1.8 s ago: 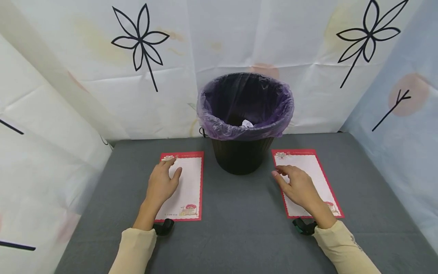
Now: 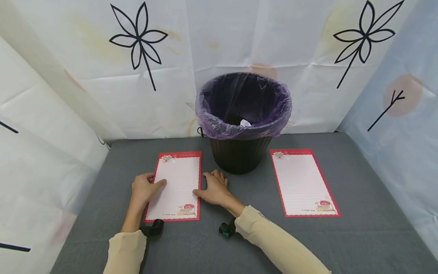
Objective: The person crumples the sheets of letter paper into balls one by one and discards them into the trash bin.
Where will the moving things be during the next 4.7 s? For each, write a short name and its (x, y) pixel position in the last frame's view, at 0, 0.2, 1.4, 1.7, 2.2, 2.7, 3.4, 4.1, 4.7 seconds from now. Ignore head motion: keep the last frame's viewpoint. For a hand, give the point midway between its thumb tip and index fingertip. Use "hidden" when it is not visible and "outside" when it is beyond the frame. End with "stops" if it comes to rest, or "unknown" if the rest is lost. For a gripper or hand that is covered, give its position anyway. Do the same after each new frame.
red-bordered letter paper: (175, 186) (176, 187) (175, 182) (175, 181) (182, 186) (194, 178) (211, 179) (230, 167) (243, 154)
left hand: (156, 179) (157, 179) (156, 179) (153, 177) (156, 173) (166, 165) (185, 164) (181, 165) (193, 168)
right hand: (196, 183) (196, 184) (196, 182) (199, 183) (208, 177) (230, 171) (248, 172) (278, 159) (293, 154)

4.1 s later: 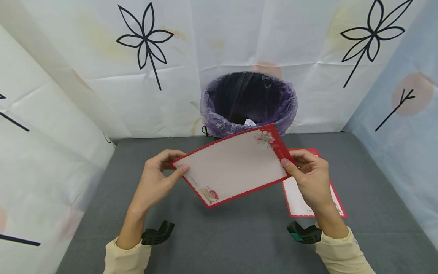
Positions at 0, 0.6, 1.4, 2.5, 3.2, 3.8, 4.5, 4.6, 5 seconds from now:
red-bordered letter paper: (234, 165) (248, 153) (252, 155) (248, 156) (249, 156) (255, 159) (251, 162) stops
left hand: (186, 163) (198, 167) (201, 162) (211, 163) (215, 155) (230, 159) (239, 165) (240, 165) (244, 166)
right hand: (283, 159) (298, 154) (307, 157) (276, 145) (267, 146) (263, 150) stops

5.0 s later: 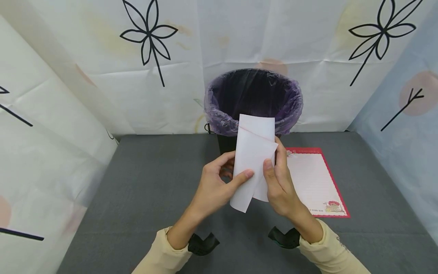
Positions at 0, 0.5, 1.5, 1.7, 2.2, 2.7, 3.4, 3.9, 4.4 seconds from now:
red-bordered letter paper: (254, 161) (254, 161) (254, 166) (255, 167) (253, 170) (239, 155) (240, 155) (239, 153) (240, 151)
left hand: (248, 165) (250, 165) (251, 168) (248, 166) (241, 165) (228, 154) stops
right hand: (266, 147) (265, 148) (264, 154) (265, 154) (263, 154) (262, 167) (255, 170) (255, 169) (253, 164)

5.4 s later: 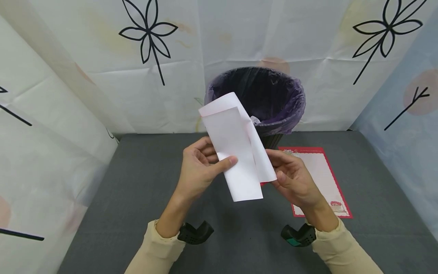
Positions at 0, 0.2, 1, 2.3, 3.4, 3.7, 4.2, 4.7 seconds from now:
red-bordered letter paper: (238, 148) (238, 147) (238, 147) (244, 149) (247, 155) (247, 157) (247, 160) (249, 161)
left hand: (229, 151) (230, 151) (233, 152) (227, 147) (236, 150) (238, 150) (238, 152) (242, 153)
right hand: (267, 162) (261, 164) (250, 170) (252, 166) (251, 169) (251, 168) (253, 161) (259, 155)

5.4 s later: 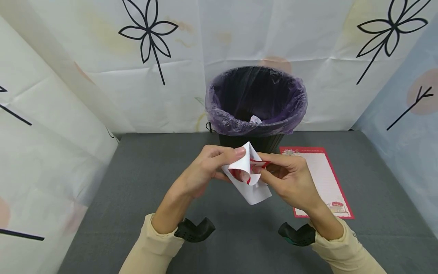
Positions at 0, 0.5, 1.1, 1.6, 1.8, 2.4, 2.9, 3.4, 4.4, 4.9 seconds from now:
left hand: (244, 160) (249, 164) (251, 162) (253, 163) (252, 168) (252, 169) (250, 169) (250, 173) (251, 172) (246, 167)
right hand: (254, 165) (257, 165) (257, 160) (258, 160) (260, 160) (259, 160) (263, 155) (261, 165) stops

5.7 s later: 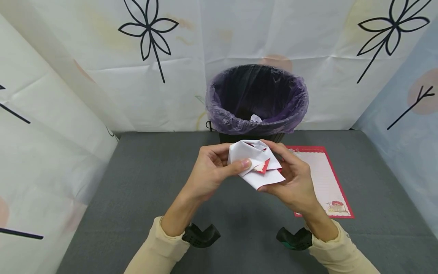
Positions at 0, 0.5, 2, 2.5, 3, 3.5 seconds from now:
left hand: (249, 158) (250, 157) (249, 162) (253, 163) (257, 161) (260, 164)

